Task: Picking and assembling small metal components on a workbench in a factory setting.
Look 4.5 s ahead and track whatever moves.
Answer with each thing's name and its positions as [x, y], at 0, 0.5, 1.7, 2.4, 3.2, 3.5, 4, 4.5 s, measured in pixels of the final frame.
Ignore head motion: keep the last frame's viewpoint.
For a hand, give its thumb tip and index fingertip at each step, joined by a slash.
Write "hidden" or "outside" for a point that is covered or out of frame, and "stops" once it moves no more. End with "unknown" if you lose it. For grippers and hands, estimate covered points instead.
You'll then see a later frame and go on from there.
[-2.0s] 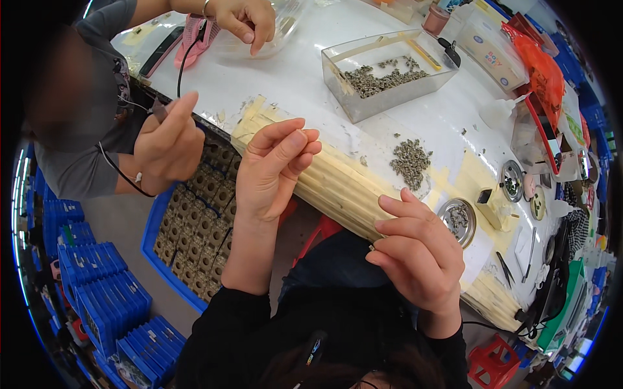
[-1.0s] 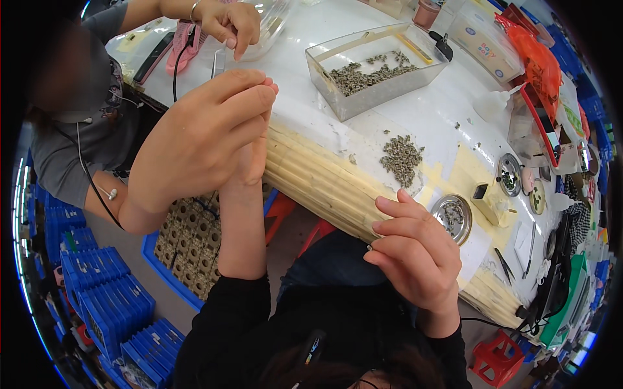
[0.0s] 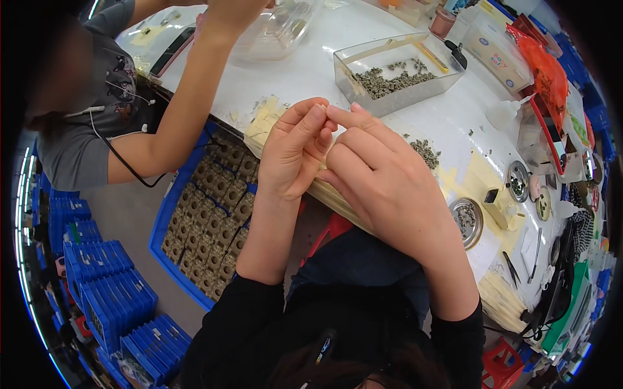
small metal jewelry component: hidden hidden hidden [377, 212] [394, 215] [388, 212] hidden hidden
left hand: [313, 111]/[322, 104] [312, 115]/[323, 103] [314, 112]/[328, 108] [287, 89]/[297, 83] [291, 86]/[296, 76] [287, 87]/[294, 78] [290, 99]/[306, 89] [291, 96]/[305, 91]
right hand: [328, 168]/[345, 164] [331, 163]/[347, 161] [332, 166]/[341, 157] [373, 219]/[399, 209] [390, 222]/[412, 215] [385, 218]/[406, 209] [325, 154]/[325, 141] [316, 146]/[325, 143]

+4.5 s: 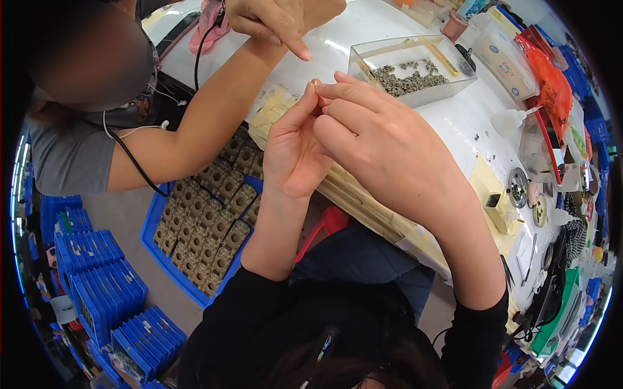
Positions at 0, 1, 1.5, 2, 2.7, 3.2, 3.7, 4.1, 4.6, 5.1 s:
small metal jewelry component: hidden hidden hidden hidden hidden [445, 262] [492, 245] [487, 234] [484, 232] [489, 241]
left hand: [306, 87]/[322, 83] [325, 94]/[330, 80] [318, 98]/[327, 88] [317, 93]/[328, 90] [291, 81]/[300, 76] [258, 49]/[255, 45] [195, 54]/[204, 48] [183, 60]/[190, 56] [189, 46]/[197, 39] [465, 225]/[473, 214]
right hand: [334, 140]/[344, 138] [348, 146]/[352, 141] [339, 155]/[358, 144] [341, 149]/[354, 139] [350, 210]/[369, 205] [441, 264]/[458, 261] [488, 246]/[499, 248] [483, 236]/[494, 238] [482, 233]/[490, 236] [486, 239]/[493, 242]

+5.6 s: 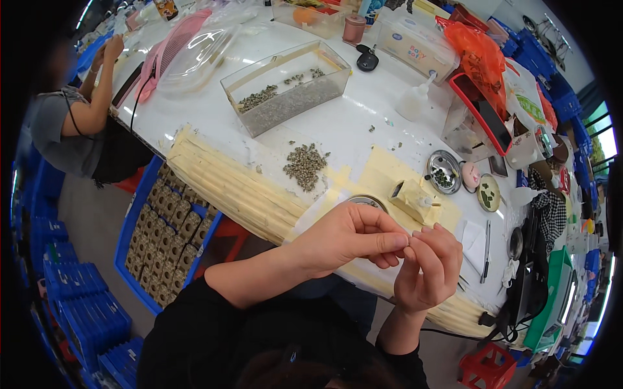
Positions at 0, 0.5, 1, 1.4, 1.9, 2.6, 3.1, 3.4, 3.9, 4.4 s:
small metal jewelry component: [409, 244] [400, 229] [376, 241] [383, 239] [381, 238] [379, 238] [372, 250] stops
left hand: [397, 237]/[405, 242] [391, 221]/[396, 226] [366, 248]/[373, 233] [367, 240]/[377, 231] [370, 239]/[377, 231] [367, 239]/[373, 230] [359, 246]/[369, 241] stops
right hand: [394, 244]/[409, 239] [402, 232]/[409, 228] [380, 245]/[386, 243] [386, 242]/[391, 239] [386, 242]/[380, 234] [382, 243]/[383, 237] [373, 252]/[381, 252] [379, 249]/[374, 244] [376, 251]/[378, 244] [382, 250]/[377, 245]

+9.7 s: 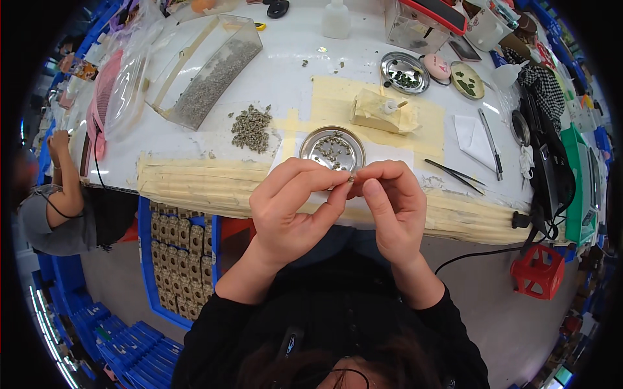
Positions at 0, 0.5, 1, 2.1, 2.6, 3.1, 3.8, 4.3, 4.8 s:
small metal jewelry component: [351, 179] [353, 179] [358, 138] [356, 147] [354, 147] [352, 146] [364, 160] [364, 156] [362, 154]
thin wooden glue applicator stick: [401, 105] [401, 105] [401, 105] [378, 142] [377, 143] [418, 120] [403, 105] stops
left hand: [340, 184]/[343, 173] [340, 184]/[342, 174] [344, 148]/[346, 135] [345, 154]/[345, 143] unknown
right hand: [366, 188]/[357, 177] [365, 186]/[358, 175] [426, 115]/[431, 104] [400, 136]/[395, 128] [394, 137]/[392, 130] [446, 118]/[440, 114] [365, 162]/[364, 154] [366, 155]/[370, 152] [363, 157]/[371, 152]

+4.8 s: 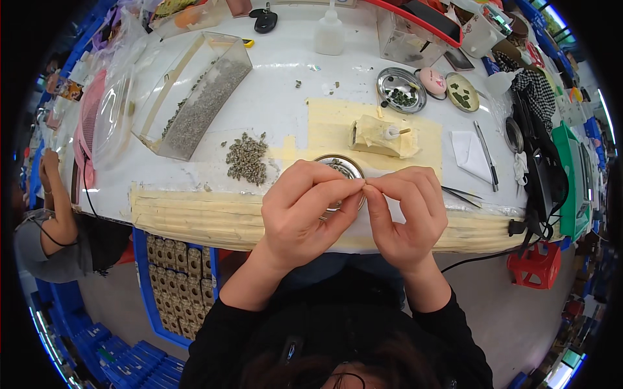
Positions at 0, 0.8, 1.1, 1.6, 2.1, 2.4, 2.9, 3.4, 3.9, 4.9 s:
right hand: [365, 187]/[373, 183] [371, 189]/[362, 189] [368, 191]/[374, 184] [359, 201]/[362, 184] [370, 189]/[377, 185] [371, 190]/[366, 187] [369, 188]/[370, 185] [371, 192]/[364, 193] [368, 189]/[365, 190] [375, 189]/[369, 190]

